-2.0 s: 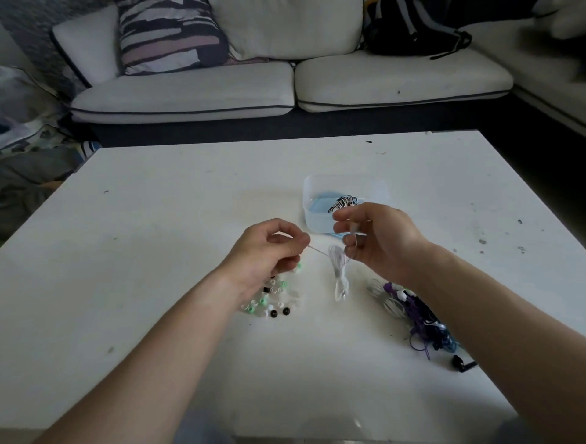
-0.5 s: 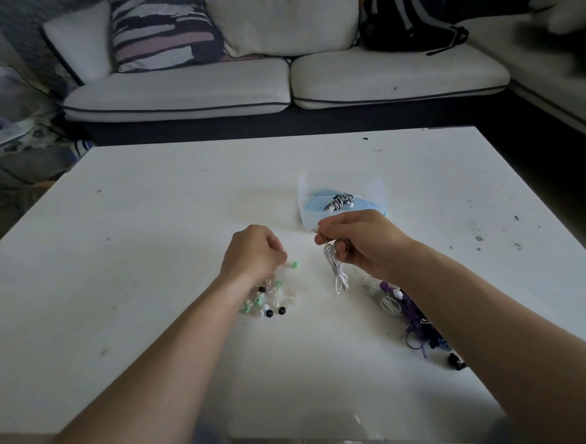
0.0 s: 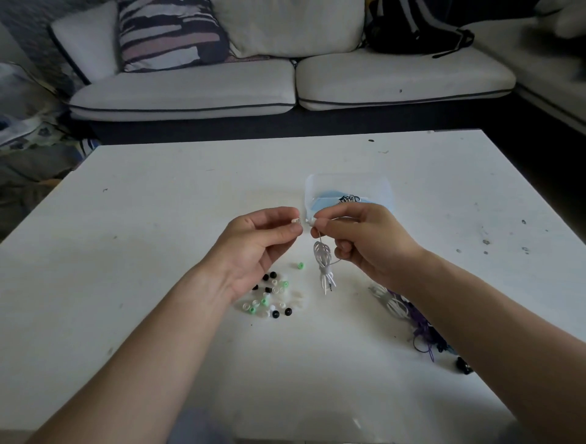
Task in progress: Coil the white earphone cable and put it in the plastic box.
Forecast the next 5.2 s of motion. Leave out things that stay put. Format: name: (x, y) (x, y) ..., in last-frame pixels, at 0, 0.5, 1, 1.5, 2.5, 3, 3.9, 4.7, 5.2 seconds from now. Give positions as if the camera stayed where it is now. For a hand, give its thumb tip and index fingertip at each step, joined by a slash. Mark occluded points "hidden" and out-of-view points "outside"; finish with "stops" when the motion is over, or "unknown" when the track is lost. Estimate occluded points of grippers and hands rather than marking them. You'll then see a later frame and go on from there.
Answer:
white earphones with loosely bundled cable: (325, 265) (328, 268) (332, 271) (335, 274) (339, 274) (337, 255) hidden (328, 203) (328, 203)
yellow-green earphones: hidden hidden hidden hidden hidden (418, 284) (418, 284) (423, 281) (424, 214)
white silicone ear tip: (296, 221) (306, 222) (307, 226) (309, 231) (314, 236) (335, 202) hidden hidden hidden
left hand: (300, 233)/(298, 216) (300, 228)/(305, 213) (300, 230)/(302, 218) (304, 236)/(307, 225) (308, 239)/(312, 228) (346, 267)/(350, 251) (328, 188)/(328, 189) (397, 272)/(409, 269) (362, 252)/(376, 237)
right hand: (316, 225)/(316, 227) (318, 226)/(317, 227) (320, 229)/(318, 231) (319, 234)/(317, 236) (320, 239)/(318, 240) (335, 209)/(332, 210) (366, 181)/(363, 186) (431, 286)/(412, 275) (422, 223)/(409, 222)

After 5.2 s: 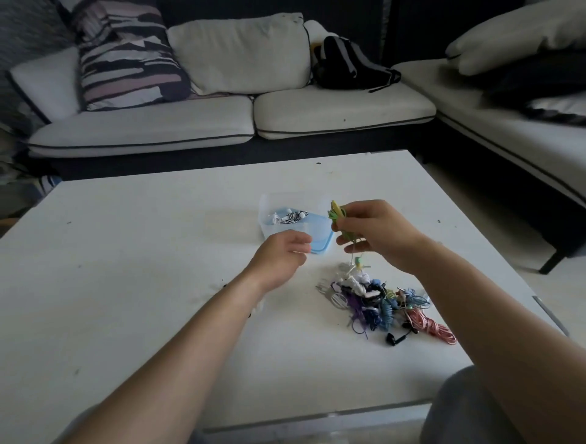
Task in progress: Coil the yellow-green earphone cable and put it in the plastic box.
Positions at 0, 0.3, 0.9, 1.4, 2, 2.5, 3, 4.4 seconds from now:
yellow-green earphones: (340, 218) (306, 207) (307, 195) (300, 196) (292, 226) (305, 223) (305, 220) (294, 216)
green silicone ear tip: (257, 274) (257, 274) (257, 274) (257, 274) (257, 274) (259, 273) hidden (262, 227)
left hand: (302, 254)/(312, 241) (303, 272)/(311, 246) (298, 264)/(289, 243) (296, 264)/(306, 251) (262, 235)/(257, 229) (253, 264)/(263, 263) (262, 248)/(265, 246) (256, 233)/(256, 221)
right hand: (341, 225)/(332, 225) (306, 209)/(297, 210) (309, 190)/(298, 190) (302, 190)/(291, 189) (268, 230)/(270, 234) (285, 232)/(282, 233) (284, 230)/(281, 230) (271, 227)/(267, 228)

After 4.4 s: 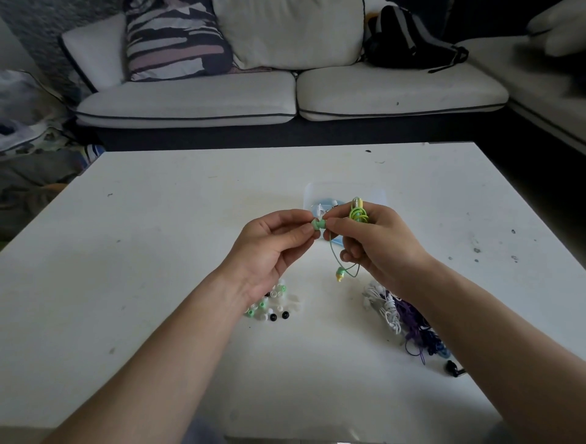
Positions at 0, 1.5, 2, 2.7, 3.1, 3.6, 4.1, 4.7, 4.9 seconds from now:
yellow-green earphones: (358, 215) (361, 218) (362, 223) (363, 218) (362, 218) (370, 219) (355, 239) (344, 252) (347, 249)
green silicone ear tip: (316, 224) (321, 235) (323, 241) (323, 234) (322, 233) (338, 202) hidden hidden hidden
left hand: (311, 232)/(312, 217) (315, 241)/(319, 229) (318, 246)/(320, 233) (315, 239)/(320, 227) (314, 234)/(318, 227) (342, 265)/(348, 257) (319, 250)/(318, 237) (302, 252)/(303, 247) (283, 284)/(294, 284)
right hand: (328, 226)/(323, 226) (329, 235)/(329, 237) (331, 242)/(329, 243) (330, 234)/(331, 236) (330, 233)/(328, 233) (343, 204)/(335, 207) (340, 228)/(332, 219) (319, 253)/(320, 245) (325, 247)/(324, 240)

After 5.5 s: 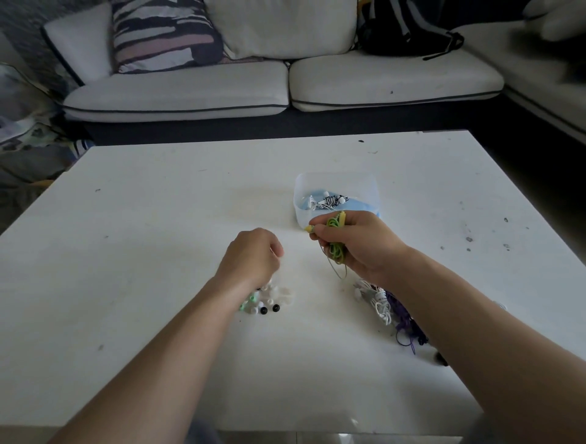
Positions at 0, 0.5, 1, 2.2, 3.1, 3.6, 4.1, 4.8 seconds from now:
yellow-green earphones: (336, 238) (327, 232) (331, 227) (336, 227) (337, 229) (339, 229) (340, 230) (343, 232)
green silicone ear tip: hidden hidden (293, 215) (296, 227) (301, 232) (302, 232) (304, 232) (314, 217)
left hand: (266, 255)/(282, 255) (283, 224)/(286, 215) (290, 224)/(293, 207) (292, 234)/(298, 221) (297, 237)/(301, 225) (298, 236)/(303, 224) (299, 237)/(304, 225) (308, 231)/(313, 226)
right hand: (315, 232)/(311, 230) (307, 223)/(304, 223) (309, 219)/(306, 217) (311, 227)/(308, 227) (313, 231)/(313, 231) (314, 232)/(310, 231) (316, 234)/(311, 233) (322, 223)/(316, 220)

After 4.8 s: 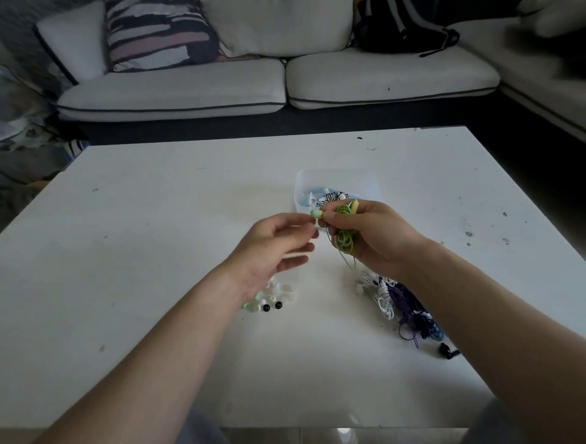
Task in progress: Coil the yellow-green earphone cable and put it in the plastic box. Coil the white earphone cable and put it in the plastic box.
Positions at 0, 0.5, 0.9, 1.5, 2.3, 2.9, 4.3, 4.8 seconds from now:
yellow-green earphones: (345, 228) (345, 218) (349, 184) (332, 207) stops
white earphones with tightly wound cable: hidden hidden (391, 270) (391, 270) (354, 265) (297, 248) (333, 254) (325, 257)
left hand: (310, 227)/(315, 223) (323, 205)/(320, 204) (327, 180)/(319, 181) (345, 254)/(344, 251) (362, 256)/(369, 265) (291, 240)/(308, 243) (262, 274)/(275, 264) (283, 253)/(285, 239)
right hand: (324, 220)/(319, 216) (337, 197)/(336, 199) (358, 151)/(357, 168) (404, 223)/(396, 225) (382, 248)/(355, 241) (332, 233)/(329, 234) (324, 229)/(319, 225) (316, 230)/(318, 231)

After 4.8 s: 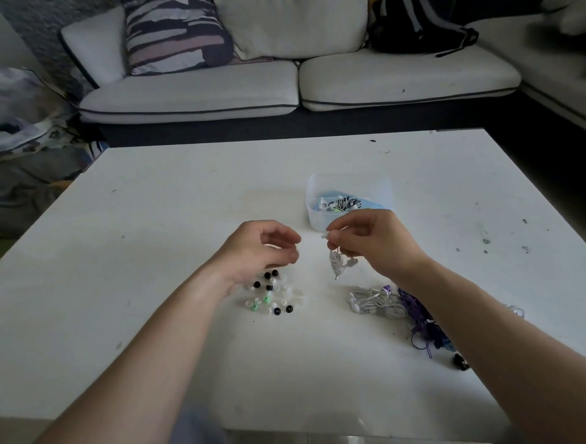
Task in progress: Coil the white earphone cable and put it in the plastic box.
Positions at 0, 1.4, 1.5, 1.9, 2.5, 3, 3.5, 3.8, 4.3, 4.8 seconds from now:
left hand: (295, 258)/(298, 243) (311, 238)/(309, 225) (312, 239)/(310, 227) (313, 240)/(308, 228) (314, 238)/(311, 228) (316, 240)/(312, 229) (316, 243)/(312, 232) (316, 242)/(314, 230) (316, 240)/(314, 230) (315, 238)/(319, 228)

